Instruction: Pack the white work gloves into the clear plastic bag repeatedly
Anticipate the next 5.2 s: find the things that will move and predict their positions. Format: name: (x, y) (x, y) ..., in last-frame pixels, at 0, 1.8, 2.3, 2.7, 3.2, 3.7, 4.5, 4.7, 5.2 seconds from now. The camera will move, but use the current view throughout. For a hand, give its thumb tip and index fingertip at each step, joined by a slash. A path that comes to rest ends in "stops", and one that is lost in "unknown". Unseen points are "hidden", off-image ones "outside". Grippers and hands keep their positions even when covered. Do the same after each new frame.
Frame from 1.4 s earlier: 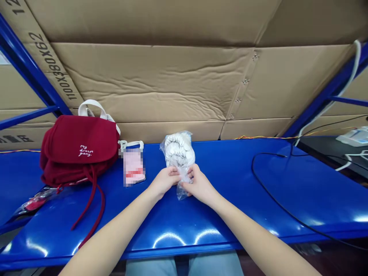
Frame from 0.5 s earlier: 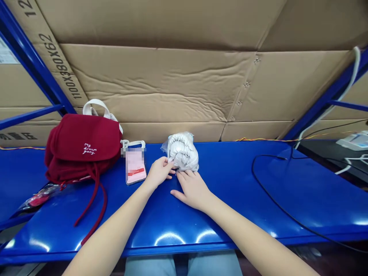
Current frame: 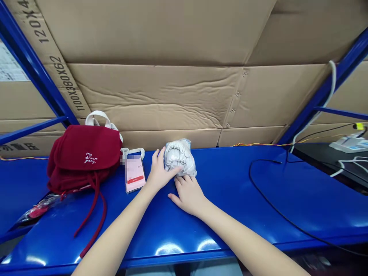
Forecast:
left hand: (180, 167)/(165, 148) (193, 162)/(187, 147) (182, 164)/(172, 153) (192, 157)/(186, 146) (180, 188)/(165, 168) stops
right hand: (169, 194)/(174, 180) (196, 160)/(196, 157) (195, 170)/(194, 167) (192, 169)/(189, 176) (190, 186)/(199, 167) stops

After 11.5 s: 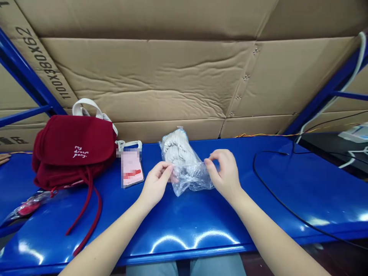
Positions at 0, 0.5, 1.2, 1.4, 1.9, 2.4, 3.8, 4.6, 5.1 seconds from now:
bundle of white work gloves with blue cuffs: (178, 150) (178, 150) (175, 157) (174, 156) (178, 154) (185, 153) (218, 158) (230, 153) (198, 164)
clear plastic bag: (185, 165) (184, 167) (189, 174) (190, 177) (193, 168) (198, 167) (168, 154) (171, 156) (161, 146)
left hand: (172, 166)/(173, 170) (163, 164)/(166, 171) (171, 175)/(173, 183) (165, 173)/(167, 182) (172, 173)/(171, 180) (165, 161)/(162, 149) (131, 152)/(134, 148) (159, 161)/(163, 159) (158, 158)/(160, 150)
right hand: (209, 161)/(211, 166) (189, 190)/(180, 173) (174, 183)/(191, 150) (171, 185)/(190, 151) (187, 168)/(187, 147) (195, 165)/(198, 148) (229, 158)/(228, 146) (240, 153)/(242, 142) (212, 159)/(208, 151)

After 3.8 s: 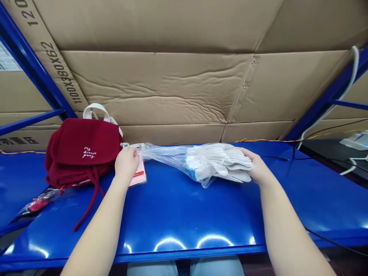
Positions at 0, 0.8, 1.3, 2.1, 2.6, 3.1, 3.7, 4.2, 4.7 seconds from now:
bundle of white work gloves with blue cuffs: (219, 162) (229, 156) (199, 167) (191, 161) (196, 161) (192, 159) (176, 151) (169, 150) (177, 151)
clear plastic bag: (170, 157) (173, 158) (164, 149) (152, 154) stops
left hand: (135, 154)/(138, 150) (162, 164)/(165, 161) (161, 160)/(163, 153) (178, 166)/(176, 155) unknown
right hand: (229, 161)/(228, 150) (240, 157)/(241, 147) (212, 162)/(209, 154) (199, 169)/(198, 168) (197, 175)/(197, 176) (192, 177)/(197, 177) (175, 183)/(170, 183) (186, 181)/(185, 183) (181, 206)/(183, 210)

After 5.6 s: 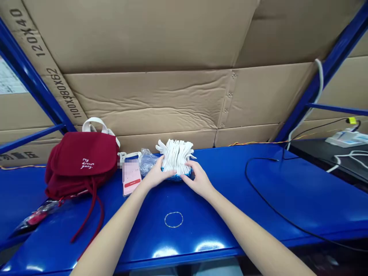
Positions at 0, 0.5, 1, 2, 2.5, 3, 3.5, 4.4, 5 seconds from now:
left hand: (176, 170)/(167, 155) (174, 181)/(169, 169) (164, 168)/(166, 168) (158, 174)/(165, 172) (174, 183)/(164, 164) (176, 179)/(163, 159) unknown
right hand: (182, 177)/(184, 165) (176, 180)/(184, 159) (167, 178)/(179, 158) (169, 177)/(180, 159) (177, 179)/(178, 159) (188, 168)/(186, 169) (184, 175)/(183, 172) (177, 176)/(183, 170) (186, 173)/(184, 169)

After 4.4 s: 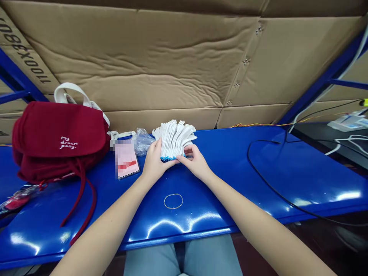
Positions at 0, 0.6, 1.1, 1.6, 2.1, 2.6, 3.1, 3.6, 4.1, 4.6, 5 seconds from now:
left hand: (177, 160)/(162, 137) (178, 162)/(164, 139) (178, 162)/(164, 139) (178, 162)/(165, 140) (174, 161)/(166, 140) (176, 161)/(166, 140) (176, 161)/(167, 140) (177, 162)/(168, 141) (176, 161)/(170, 143) stops
right hand: (177, 158)/(184, 151) (187, 154)/(185, 150) (186, 152)/(186, 149) (191, 154)/(186, 147) (178, 159)/(185, 145) (190, 156)/(186, 146) (180, 159)/(185, 146) (188, 156)/(187, 145) (185, 157)/(188, 144) (182, 159)/(188, 143) (181, 159)/(187, 143)

